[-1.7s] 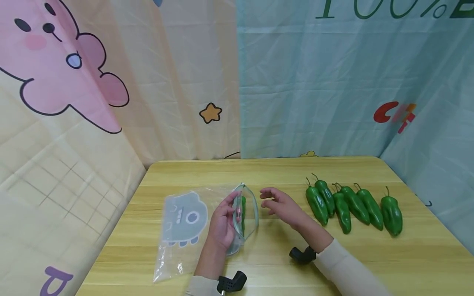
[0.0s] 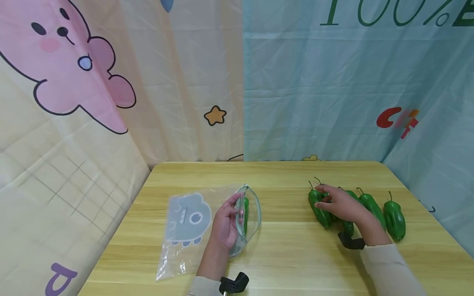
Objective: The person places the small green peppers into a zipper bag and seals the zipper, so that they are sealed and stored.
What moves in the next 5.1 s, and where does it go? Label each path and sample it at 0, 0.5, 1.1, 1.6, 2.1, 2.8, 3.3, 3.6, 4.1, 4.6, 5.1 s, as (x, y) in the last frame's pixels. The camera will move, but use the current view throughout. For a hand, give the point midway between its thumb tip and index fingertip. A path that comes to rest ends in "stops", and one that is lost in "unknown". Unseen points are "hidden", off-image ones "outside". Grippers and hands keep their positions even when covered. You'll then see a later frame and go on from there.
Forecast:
small green pepper: (319, 208) (315, 209) (313, 207) (312, 207) (312, 207) (310, 206) (299, 202) (296, 201) (284, 201) (274, 198) (259, 201)
right hand: (314, 197) (310, 201) (307, 204) (307, 206) (308, 205) (305, 198) (298, 193) (294, 193) (283, 194) (273, 190) (259, 193)

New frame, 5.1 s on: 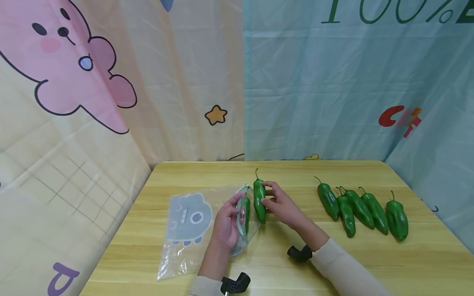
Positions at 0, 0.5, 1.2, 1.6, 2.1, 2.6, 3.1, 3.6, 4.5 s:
small green pepper: (260, 201) (252, 207) (249, 217) (251, 218) stops
right hand: (260, 193) (251, 199) (248, 210) (250, 208) (250, 208) (248, 209) (249, 208) (248, 205) (257, 202)

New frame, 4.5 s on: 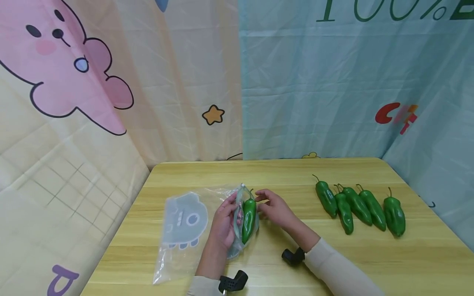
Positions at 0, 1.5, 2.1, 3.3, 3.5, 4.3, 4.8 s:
clear zipper bag with cartoon print: (204, 229) (207, 227) (208, 223) (206, 226) (206, 225) (211, 218) (210, 221)
right hand: (255, 201) (254, 197) (257, 198) (252, 203) (252, 203) (253, 203) (254, 190)

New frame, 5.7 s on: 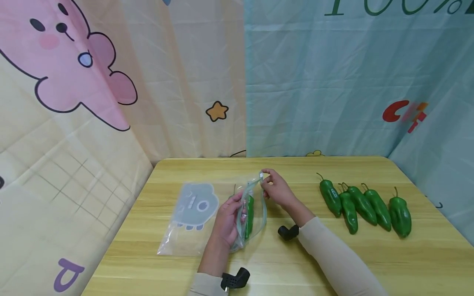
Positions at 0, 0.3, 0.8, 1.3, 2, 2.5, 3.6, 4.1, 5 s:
left hand: (244, 199) (243, 206) (247, 213) (244, 210) (239, 206) stops
right hand: (260, 178) (262, 176) (263, 175) (267, 177) (312, 177) (327, 180) (323, 193) (321, 195) (318, 189)

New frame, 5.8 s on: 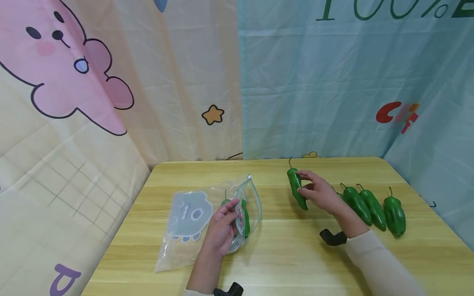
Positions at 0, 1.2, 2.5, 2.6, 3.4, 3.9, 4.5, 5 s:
small green pepper: (226, 208) (226, 208) (226, 208) (226, 208) (218, 213) (213, 215) stops
small green pepper: (245, 218) (245, 218) hidden hidden (231, 210) (226, 210) stops
small green pepper: (297, 188) (255, 201) (249, 216) (249, 217) (248, 216) (246, 220) stops
right hand: (296, 182) (254, 193) (249, 208) (249, 208) (251, 202) (249, 206) (272, 200) (310, 196)

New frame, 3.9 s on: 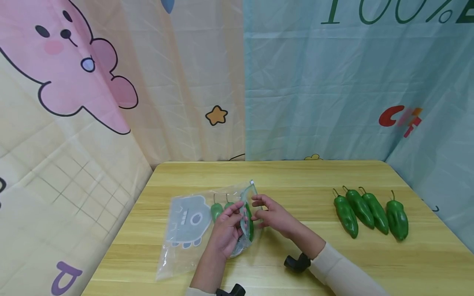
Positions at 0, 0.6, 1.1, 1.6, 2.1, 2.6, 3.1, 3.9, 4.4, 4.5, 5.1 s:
small green pepper: (346, 216) (346, 216) (346, 216) (346, 216) (346, 216) (342, 217) (343, 218) (342, 218) (342, 217) (338, 215) (321, 210)
right hand: (252, 206) (274, 201) (313, 198) (341, 201) (340, 205) (336, 208) (336, 209) (335, 212) (337, 207) (335, 205) (322, 199)

